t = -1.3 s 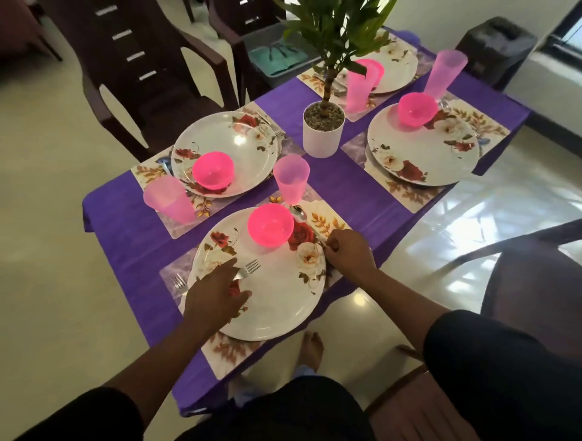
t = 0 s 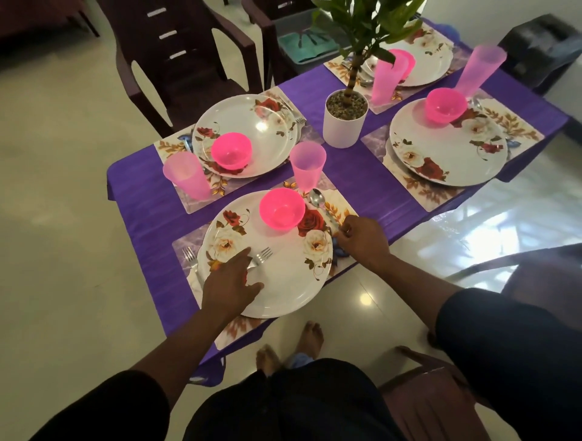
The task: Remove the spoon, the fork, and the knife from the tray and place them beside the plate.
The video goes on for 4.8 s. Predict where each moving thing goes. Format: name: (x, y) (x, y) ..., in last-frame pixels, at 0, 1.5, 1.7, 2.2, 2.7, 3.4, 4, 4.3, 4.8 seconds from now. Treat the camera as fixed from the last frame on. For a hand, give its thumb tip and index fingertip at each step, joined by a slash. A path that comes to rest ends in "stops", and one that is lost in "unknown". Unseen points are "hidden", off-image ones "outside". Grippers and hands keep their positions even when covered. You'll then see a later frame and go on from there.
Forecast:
steel fork: (252, 263) (406, 185) (402, 175) (401, 170) (399, 172) (398, 171) (404, 169) (411, 161) (419, 156)
steel spoon: (326, 210) (336, 203) stops
left hand: (265, 282)/(250, 248) (400, 178)/(403, 181) (398, 170)/(402, 173) (400, 167)/(399, 170) (397, 166)/(393, 172) (395, 155)/(388, 172) (396, 168)/(388, 172) (404, 162)/(394, 162) (408, 163)/(401, 159)
right hand: (337, 232)/(344, 235) (483, 166)/(480, 153) (474, 160)/(472, 140) (472, 158)/(467, 135) (471, 159)/(466, 138) (484, 121)/(484, 115) (492, 114)/(496, 117) (489, 115)/(497, 117) (487, 116)/(497, 118)

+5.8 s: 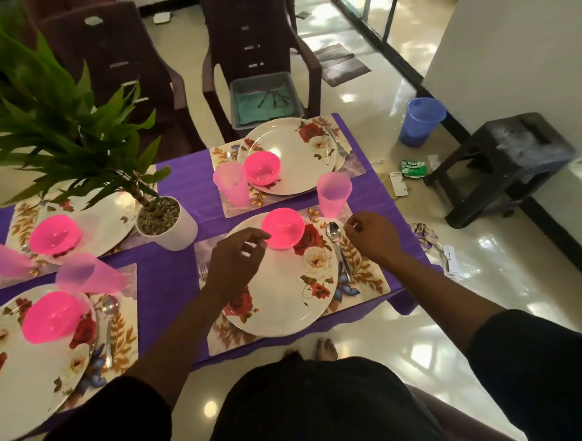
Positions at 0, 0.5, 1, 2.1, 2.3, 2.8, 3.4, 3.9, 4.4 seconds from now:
left hand: (262, 242)/(269, 236) (363, 225)/(373, 222) (470, 153)/(476, 149) (356, 62)/(358, 60) (333, 54)/(335, 51) (298, 57)/(299, 52) (271, 90)/(272, 88) (266, 98)/(267, 96) (266, 103)/(266, 102)
right hand: (347, 225)/(350, 230) (386, 225)/(388, 221) (498, 157)/(494, 155) (378, 56)/(374, 59) (347, 55)/(345, 58) (308, 51)/(305, 55) (280, 81)/(273, 84) (273, 89)/(271, 94) (274, 90)/(270, 92)

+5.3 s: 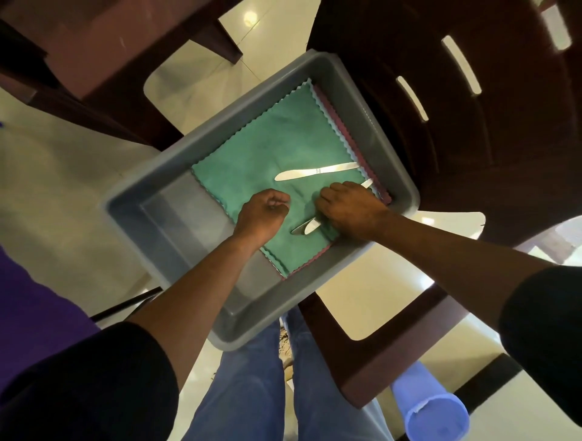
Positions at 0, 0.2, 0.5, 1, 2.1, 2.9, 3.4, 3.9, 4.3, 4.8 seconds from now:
steel table knife: (316, 223) (308, 205) (297, 187) (302, 186) hidden hidden hidden hidden outside outside
steel table knife: (304, 225) (299, 202) (300, 177) (302, 186) hidden hidden hidden outside outside outside
steel table knife: (312, 225) (306, 206) (297, 188) (303, 185) hidden hidden hidden outside outside outside
steel table knife: (316, 171) (316, 171) (290, 174) (303, 186) hidden hidden hidden outside outside outside
left hand: (286, 204)/(292, 201) (281, 205)/(290, 200) (268, 205)/(265, 189) (265, 221)/(268, 209) unknown
right hand: (330, 211)/(330, 207) (333, 200)/(325, 192) (323, 178)/(315, 168) (326, 179)/(322, 173) unknown

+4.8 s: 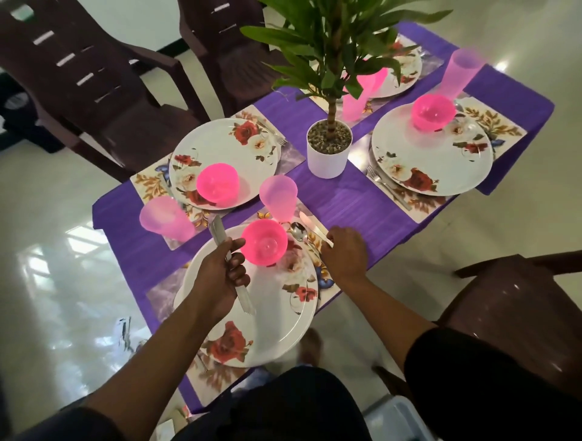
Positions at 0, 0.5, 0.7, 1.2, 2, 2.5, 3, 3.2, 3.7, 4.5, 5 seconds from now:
steel table knife: (317, 231) (317, 228) (315, 228) (318, 265) hidden hidden hidden hidden hidden hidden hidden
steel table knife: (233, 266) (226, 270) (229, 268) (284, 243) (407, 183) (464, 134) (502, 120) (487, 120) (475, 118) (475, 117) (480, 116)
steel table knife: (233, 266) (226, 270) (229, 268) (279, 245) (370, 205) (393, 189) (442, 148) (450, 146) (450, 143) (449, 146) (459, 138)
steel table knife: (233, 266) (226, 270) (229, 268) (279, 245) (370, 205) (393, 189) (442, 148) (450, 146) (450, 143) (449, 146) (459, 138)
left hand: (233, 243)/(244, 245) (225, 247)/(237, 248) (221, 238)/(239, 245) (281, 218)/(300, 214) (370, 176)/(384, 176) (417, 169)/(414, 176) (443, 159)/(436, 159) (452, 157)/(444, 146) (459, 159)/(444, 144) (453, 159)/(440, 133) (468, 142)/(449, 136)
right hand: (328, 243)/(332, 239) (327, 239)/(331, 241) (331, 227)/(334, 239) (320, 226)/(321, 241) (420, 187)/(420, 181) (475, 150)/(478, 147) (514, 126)/(521, 122) (502, 125)/(506, 123) (490, 117)/(494, 118) (486, 113)/(486, 113) (489, 112)/(493, 106)

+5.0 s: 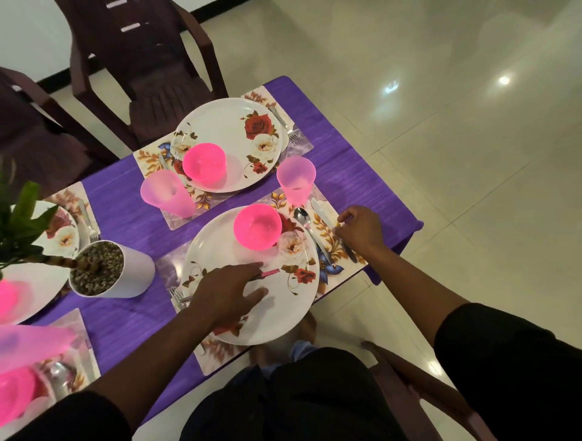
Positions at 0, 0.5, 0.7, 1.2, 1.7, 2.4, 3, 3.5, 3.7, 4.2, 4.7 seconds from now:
steel table knife: (267, 274) (276, 250) (301, 219) (366, 135) (390, 95) (386, 47) (343, 13) (258, 28) (232, 44) (207, 60) (193, 89)
steel table knife: (267, 274) (274, 250) (297, 218) (355, 142) (370, 108) (358, 74) (323, 35) (237, 40) (213, 51) (213, 71) (195, 86)
left hand: (268, 286)/(264, 265) (293, 223)/(307, 228) (308, 187)/(325, 182) (351, 107)/(369, 114) (373, 104)/(383, 98) (370, 75)/(373, 76) (330, 23)/(327, 31) (241, 30)/(243, 33) (221, 45)/(226, 47) (210, 66)/(214, 69) (195, 81)/(196, 84)
right hand: (335, 227)/(338, 221) (335, 220)/(340, 216) (341, 215)/(333, 222) (362, 149)/(358, 152) (402, 120)/(395, 120) (408, 61)/(391, 63) (356, 22)/(345, 24) (271, 25)/(269, 31) (242, 35)/(243, 39) (205, 51)/(203, 52) (191, 76)/(189, 85)

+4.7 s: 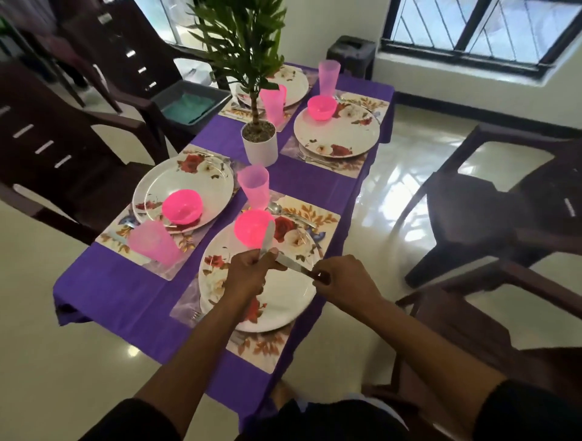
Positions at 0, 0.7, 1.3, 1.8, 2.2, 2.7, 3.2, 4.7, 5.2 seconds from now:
steel table knife: (296, 266) (295, 198) (286, 199) (284, 196) (284, 196) (289, 202) (293, 203) stops
steel table knife: (266, 243) (285, 255) (281, 265) (281, 265) (281, 264) (281, 264) (281, 263) (373, 104) (368, 95)
left hand: (272, 248)/(278, 255) (283, 258)/(280, 260) (288, 277)/(273, 265) (286, 275)/(273, 263) (285, 273)/(272, 261) (284, 274)/(271, 261) (288, 269)/(273, 262) (368, 98)/(376, 92) (360, 135)/(339, 126)
right hand: (313, 280)/(309, 272) (308, 201)/(309, 203) (300, 205)/(305, 208) (290, 216)/(295, 214) (292, 217)/(297, 217) (301, 207)/(303, 209) (301, 200)/(304, 203) (376, 108)/(370, 114) (374, 100)/(376, 99)

